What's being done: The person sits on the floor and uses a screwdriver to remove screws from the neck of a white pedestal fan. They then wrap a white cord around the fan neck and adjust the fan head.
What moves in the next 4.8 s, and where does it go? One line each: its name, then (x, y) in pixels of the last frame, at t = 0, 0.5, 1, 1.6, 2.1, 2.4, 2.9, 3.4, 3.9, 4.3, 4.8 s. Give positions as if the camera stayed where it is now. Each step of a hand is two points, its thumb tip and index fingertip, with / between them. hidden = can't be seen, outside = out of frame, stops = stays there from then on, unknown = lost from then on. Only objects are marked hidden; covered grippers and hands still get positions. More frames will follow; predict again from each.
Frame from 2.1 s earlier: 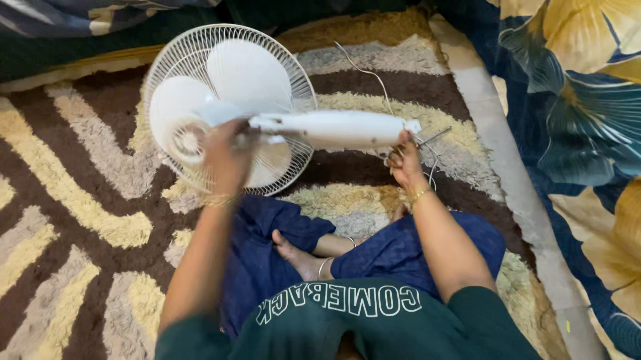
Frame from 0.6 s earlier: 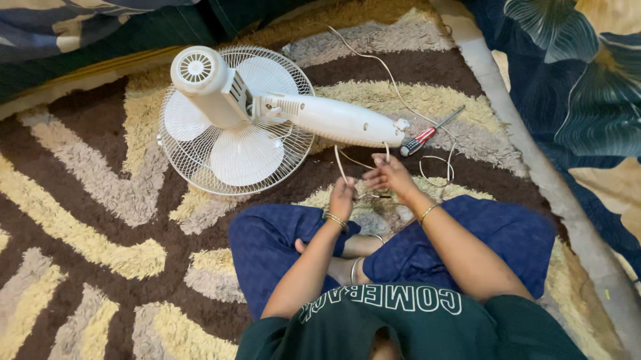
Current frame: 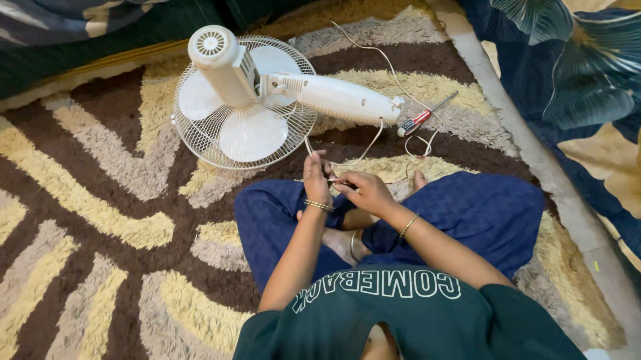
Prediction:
white fan power cord: (330, 174) (346, 192) (374, 228) (371, 167) (330, 93) (360, 51) (406, 157) (399, 196) (376, 194) stops
left hand: (314, 153)/(325, 152) (345, 184)/(346, 176) (359, 194)/(360, 184) (410, 200)/(409, 196) (342, 138)/(314, 141) (346, 119)/(350, 118) (387, 162)/(376, 169) (379, 154)/(380, 154) (376, 126)/(380, 132) (375, 125)/(365, 120) (362, 115)/(348, 112)
right hand: (340, 188)/(342, 181) (358, 188)/(361, 182) (395, 202)/(401, 201) (426, 72)/(422, 70) (459, 6)/(457, 17) (511, 24)/(516, 22) (397, 119)/(398, 129) (380, 132)/(381, 137) (379, 126)/(378, 130) (379, 123)/(385, 127) (379, 118)/(381, 124)

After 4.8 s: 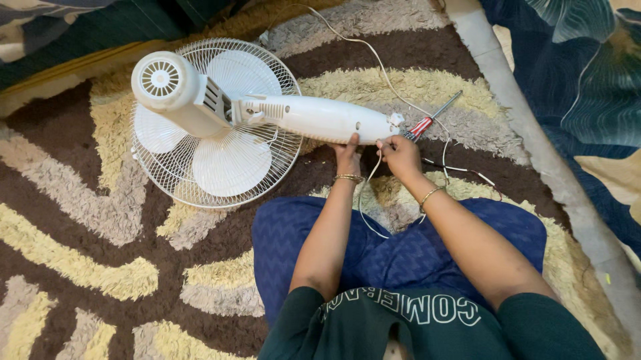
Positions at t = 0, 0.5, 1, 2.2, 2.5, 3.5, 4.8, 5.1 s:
white fan power cord: (379, 233) (376, 232) (379, 235) (398, 234) stops
right hand: (378, 142)/(380, 147) (380, 142)/(379, 150) (379, 142)/(383, 153) (391, 145)/(396, 150) (387, 142)/(402, 106) (387, 145)/(398, 113) (382, 151)/(392, 125) (385, 149)/(391, 123)

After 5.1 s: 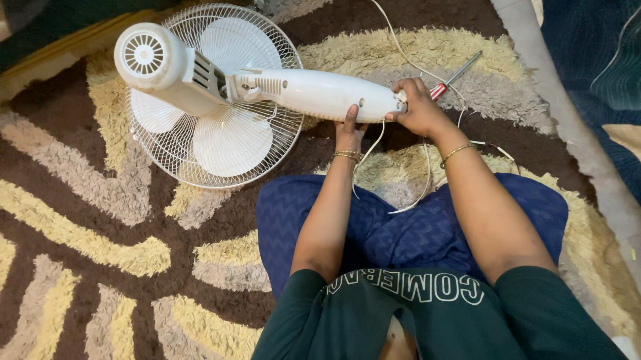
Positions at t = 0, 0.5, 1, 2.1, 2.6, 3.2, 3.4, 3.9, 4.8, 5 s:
left hand: (354, 109)/(342, 100) (381, 125)/(359, 111) (382, 124)/(363, 111) (380, 124)/(357, 114) (380, 117)/(360, 106) (368, 122)/(364, 111) (372, 122)/(366, 110) (379, 122)/(361, 110) (384, 122)/(381, 125) (384, 118)/(379, 120)

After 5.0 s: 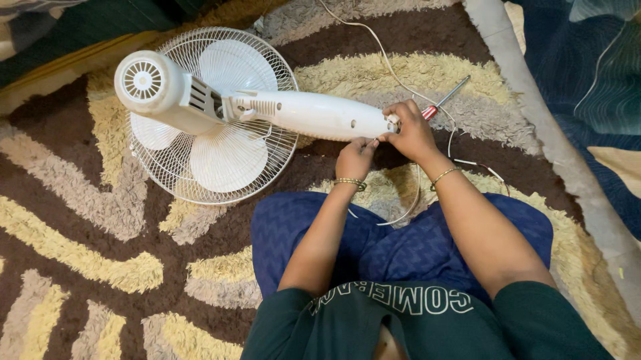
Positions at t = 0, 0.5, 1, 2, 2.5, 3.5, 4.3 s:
left hand: (376, 142)/(371, 143) (372, 160)/(369, 162) (373, 158)/(368, 166) (378, 141)/(384, 146) (375, 147)/(382, 156) (383, 151)/(389, 160) (375, 149)/(380, 157)

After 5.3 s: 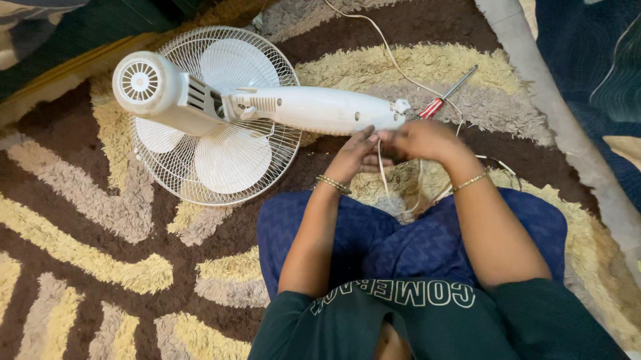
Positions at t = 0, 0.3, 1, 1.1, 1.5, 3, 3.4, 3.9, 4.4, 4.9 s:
white fan power cord: (393, 205) (386, 194) (416, 102) (417, 93) (409, 82) (375, 150) (389, 149) (388, 127) (390, 114) (390, 126)
left hand: (375, 139)/(372, 125) (366, 130)/(362, 111) (361, 125)/(376, 118) (357, 129)/(371, 126) (355, 136)/(357, 132) (347, 123)/(346, 123) (346, 123)/(351, 118) (346, 125)/(356, 117) (342, 133)/(353, 124) (340, 132)/(351, 121)
right hand: (384, 140)/(403, 150) (379, 156)/(384, 164) (417, 103)/(417, 100) (424, 92)/(426, 90) (417, 79)/(419, 77) (381, 168)/(386, 165) (398, 159)/(405, 159) (389, 129)/(388, 127) (397, 101)/(396, 94) (386, 132)/(384, 121)

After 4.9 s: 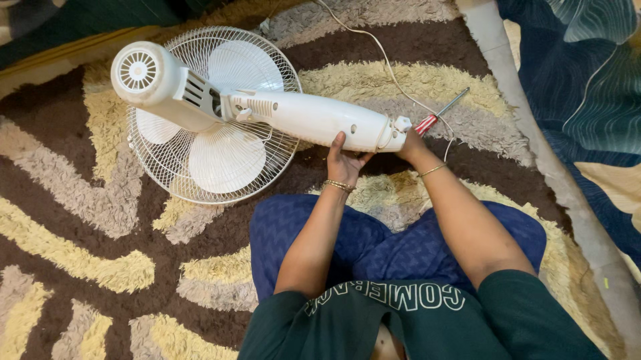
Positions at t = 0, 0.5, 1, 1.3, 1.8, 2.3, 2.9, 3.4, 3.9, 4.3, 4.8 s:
white fan power cord: (387, 135) (379, 144) (380, 157) (372, 160) (372, 163) (364, 158) (360, 169) (366, 173) (372, 172) stops
left hand: (341, 136)/(350, 127) (347, 131)/(355, 131) (349, 130)/(362, 131) (348, 131)/(357, 128) (356, 118)/(366, 125) (367, 149)/(365, 152) (359, 173)/(362, 178) (369, 187)/(359, 188) (374, 190)/(365, 188) (375, 191)/(367, 189) (378, 195)/(368, 191)
right hand: (382, 140)/(381, 130) (363, 167)/(366, 166) (381, 174)/(390, 176) (375, 179)/(379, 178) (374, 179)/(382, 179) (360, 187)/(370, 184) (368, 155)/(369, 161) (366, 156)/(369, 161) (371, 157)/(371, 159) stops

